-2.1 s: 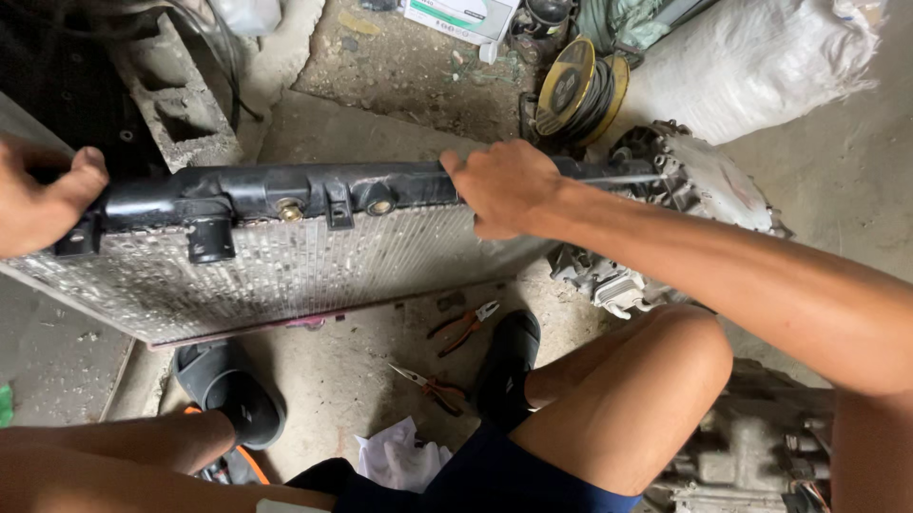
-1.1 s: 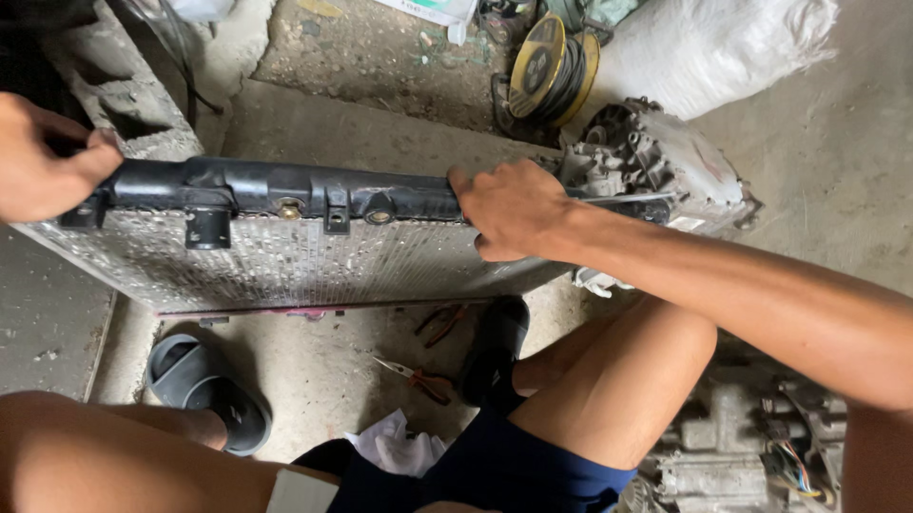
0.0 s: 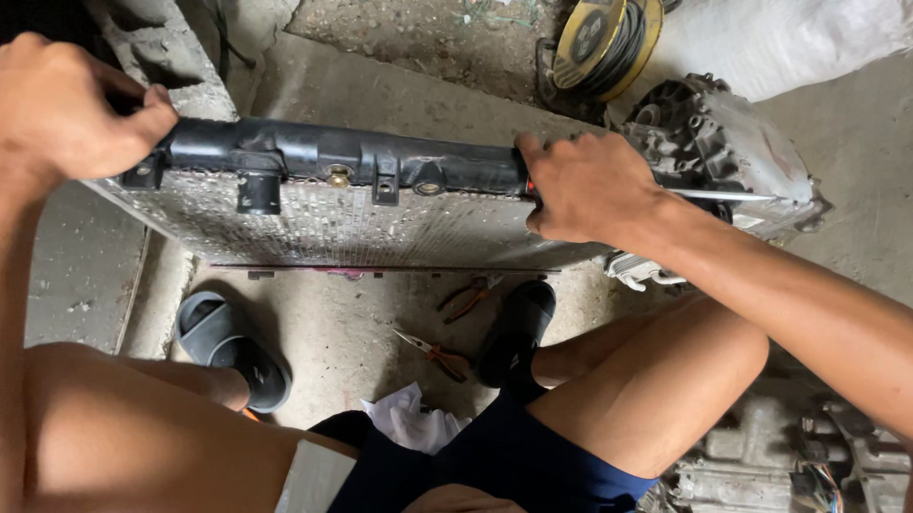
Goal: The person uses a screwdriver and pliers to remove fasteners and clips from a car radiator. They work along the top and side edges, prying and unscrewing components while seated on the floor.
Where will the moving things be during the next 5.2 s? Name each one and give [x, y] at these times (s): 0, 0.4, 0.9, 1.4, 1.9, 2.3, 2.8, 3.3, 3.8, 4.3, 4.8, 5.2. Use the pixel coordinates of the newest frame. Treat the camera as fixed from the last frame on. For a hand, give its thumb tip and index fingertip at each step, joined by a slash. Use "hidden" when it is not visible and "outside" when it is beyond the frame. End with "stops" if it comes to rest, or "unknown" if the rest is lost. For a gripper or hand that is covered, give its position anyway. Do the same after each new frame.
car radiator with black plastic tank: [392, 207] [413, 205] [422, 211] [418, 206] [421, 211] [417, 222] [419, 200] [426, 191] [422, 198] [428, 179] stops
red and black screwdriver: [649, 192] [521, 297] hidden hidden hidden [456, 295] stops
orange and black combination pliers: [468, 295] hidden hidden hidden [481, 308] [433, 324] [433, 322] [428, 324] [345, 304] [619, 161] [544, 113] [524, 113]
left hand: [165, 106]/[122, 105] [179, 98]/[142, 91] [180, 116]/[159, 110] [192, 97]/[159, 94] [158, 98]/[127, 80] [140, 86]/[135, 104] [196, 67]/[166, 70] [214, 71]/[201, 64] [218, 60]/[194, 55] [394, 70]/[350, 87] [401, 73]/[343, 116] [403, 69]/[352, 109]
right hand: [539, 223]/[544, 146] [466, 325]/[458, 314] [463, 301]/[468, 298] [456, 322]/[464, 328] [446, 345]/[450, 342] [400, 342]/[408, 336] [405, 329]/[392, 300] [383, 314]/[379, 291] [337, 308]/[328, 292] [633, 181]/[658, 171] [558, 142]/[573, 113] [540, 149]/[566, 103]

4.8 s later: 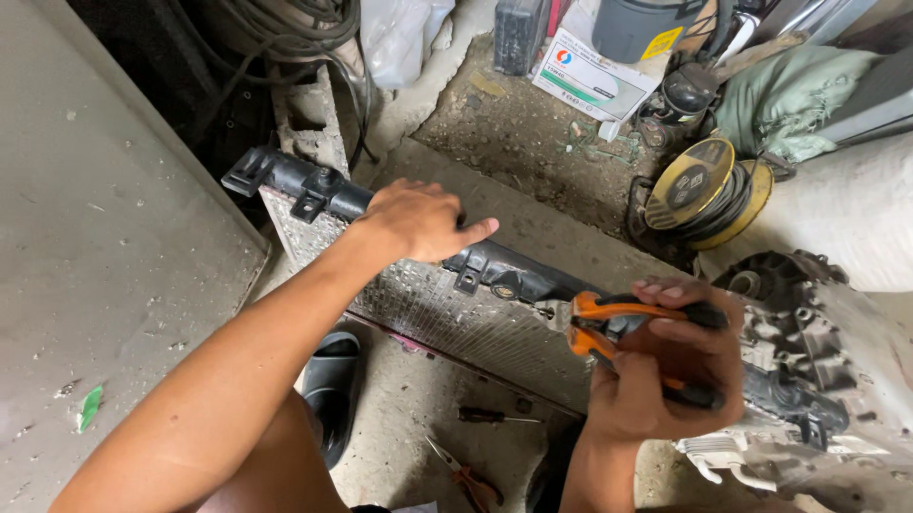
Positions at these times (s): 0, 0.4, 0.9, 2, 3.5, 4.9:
orange and black combination pliers: [625, 336] [600, 328] [592, 344] [680, 370] [629, 331] hidden
left hand: [497, 223]/[437, 241] [500, 220]/[446, 236] [499, 225]/[454, 231] [488, 228]/[438, 240] [493, 222]/[440, 240] [474, 250]/[421, 263]
right hand: [636, 347]/[658, 327] [615, 347]/[651, 315] [618, 355]/[652, 366] [674, 381]/[705, 359] [640, 368]/[766, 314] [368, 439]/[365, 432]

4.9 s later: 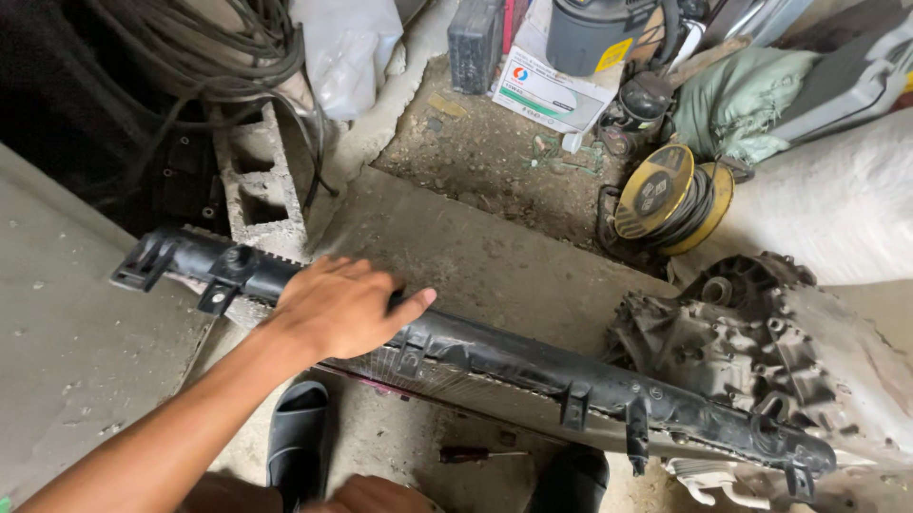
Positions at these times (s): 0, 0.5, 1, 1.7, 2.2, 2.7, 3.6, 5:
car radiator with black plastic tank: [464, 363] [463, 367] [470, 386] [467, 390] [475, 365] [471, 369] [462, 363] [450, 377]
red and black screwdriver: [481, 455] [481, 455] hidden hidden hidden hidden [437, 300] [449, 258]
orange and black combination pliers: hidden hidden [427, 479] [430, 478] [418, 460] stops
left hand: [427, 297]/[375, 312] [416, 302]/[377, 301] [391, 331]/[356, 327] [382, 335]/[349, 325] [422, 300]/[388, 302] [427, 283]/[378, 291] [387, 232]/[354, 256] [351, 298]/[364, 279]
right hand: [334, 508]/[331, 498] [377, 460]/[385, 440] [391, 450]/[400, 433] [402, 451]/[408, 437] [438, 451]/[443, 436] [423, 440]/[424, 410] [444, 319]/[477, 251] [458, 260]/[502, 208]

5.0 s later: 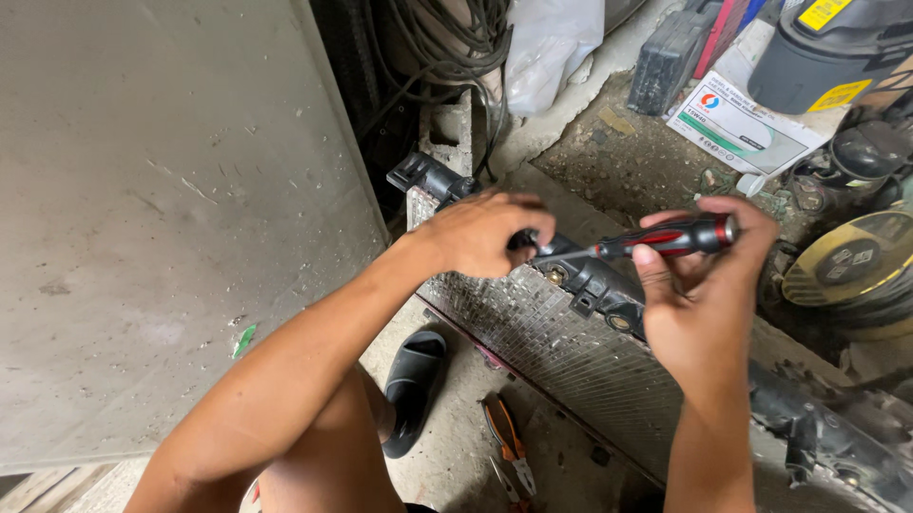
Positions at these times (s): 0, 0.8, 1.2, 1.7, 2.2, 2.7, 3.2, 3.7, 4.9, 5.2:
red and black screwdriver: [635, 244] [712, 266] [690, 269] [703, 270] [713, 274] [697, 271] [691, 272] [702, 270] [729, 274] [749, 285]
left hand: [522, 260]/[537, 247] [489, 269]/[507, 262] [484, 271]/[522, 265] [494, 271]/[535, 270] [489, 271]/[516, 266] [484, 276]/[503, 266] [487, 275]/[509, 270] [508, 276]/[516, 260] [538, 284]/[545, 231] [545, 277]/[549, 227]
right hand: [644, 248]/[710, 208] [710, 268]/[811, 229] [694, 270]/[785, 228] [702, 273]/[799, 230] [721, 276]/[821, 227] [702, 272]/[796, 224] [698, 271]/[787, 223] [711, 272]/[804, 226] [734, 274]/[832, 242] [775, 291]/[875, 258]

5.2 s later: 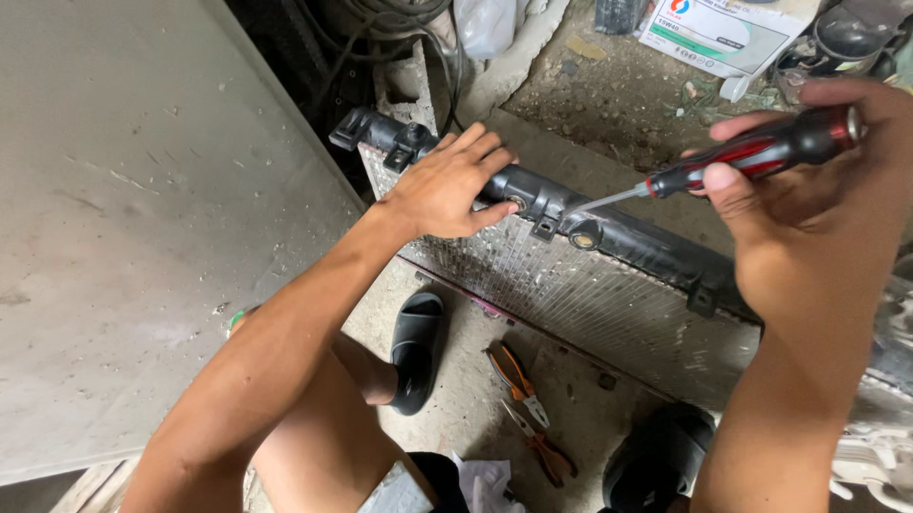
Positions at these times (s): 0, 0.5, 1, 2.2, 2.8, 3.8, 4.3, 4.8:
car radiator with black plastic tank: [585, 285] [582, 289] [588, 282] [551, 259] [546, 258] [543, 258] [533, 261] [544, 257]
red and black screwdriver: [692, 174] [712, 185] [641, 209] [467, 138] [426, 119] [445, 117] [413, 120] [446, 95]
left hand: [510, 213]/[507, 162] [515, 213]/[508, 159] [498, 144]/[485, 135] [430, 109]/[416, 115] [425, 121]/[416, 108] [425, 123]/[423, 119] [435, 114]/[426, 113] [437, 118]/[428, 113]
right hand: [719, 175]/[807, 117] [749, 181]/[775, 147] [659, 172]/[724, 146] [445, 117]/[476, 113] [424, 46]/[438, 108] outside/[487, 73] [410, 1]/[436, 82] outside/[467, 23]

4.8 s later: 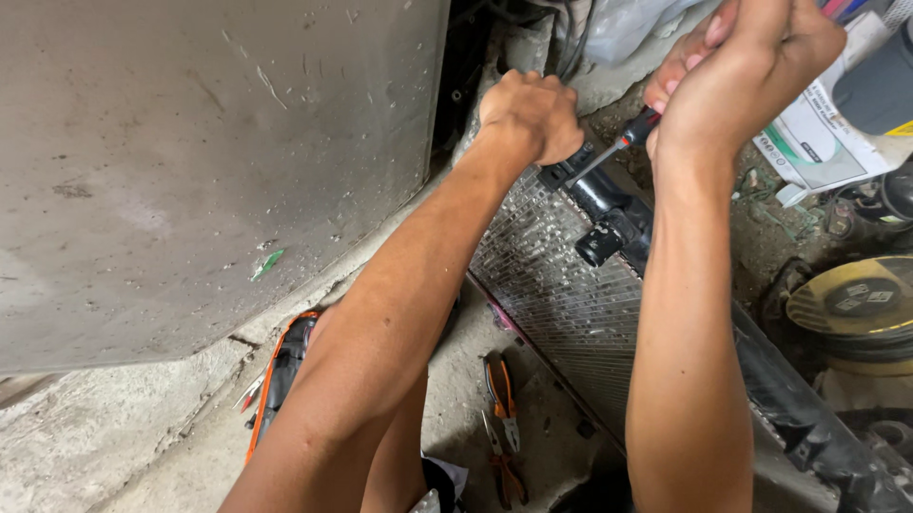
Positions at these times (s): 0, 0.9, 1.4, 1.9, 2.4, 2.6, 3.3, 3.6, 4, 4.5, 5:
car radiator with black plastic tank: [616, 316] [614, 314] [596, 318] [609, 320] [599, 322] [594, 324] [608, 317] [614, 320] [618, 320] [624, 324] [623, 327]
red and black screwdriver: [642, 131] [643, 152] [618, 154] [655, 139] [630, 183] [609, 210] [630, 186] [655, 161] [657, 134] [687, 145] [671, 164]
left hand: [574, 127]/[560, 113] [554, 145]/[561, 105] [571, 128]/[557, 115] [561, 133]/[554, 119] [565, 139]/[552, 121] [571, 133]/[553, 124] [570, 131]/[557, 122] [561, 134]/[555, 121] [559, 138]/[556, 124] [565, 137]/[560, 119] [557, 154]/[581, 134]
right hand: outside/[719, 67] outside/[728, 82] [752, 30]/[679, 115] [820, 8]/[759, 78] [785, 96]/[707, 176] [731, 146]/[657, 208] [779, 123]/[708, 177] [851, 54]/[769, 118] outside/[768, 53] [863, 26]/[815, 81] [814, 86]/[773, 126]

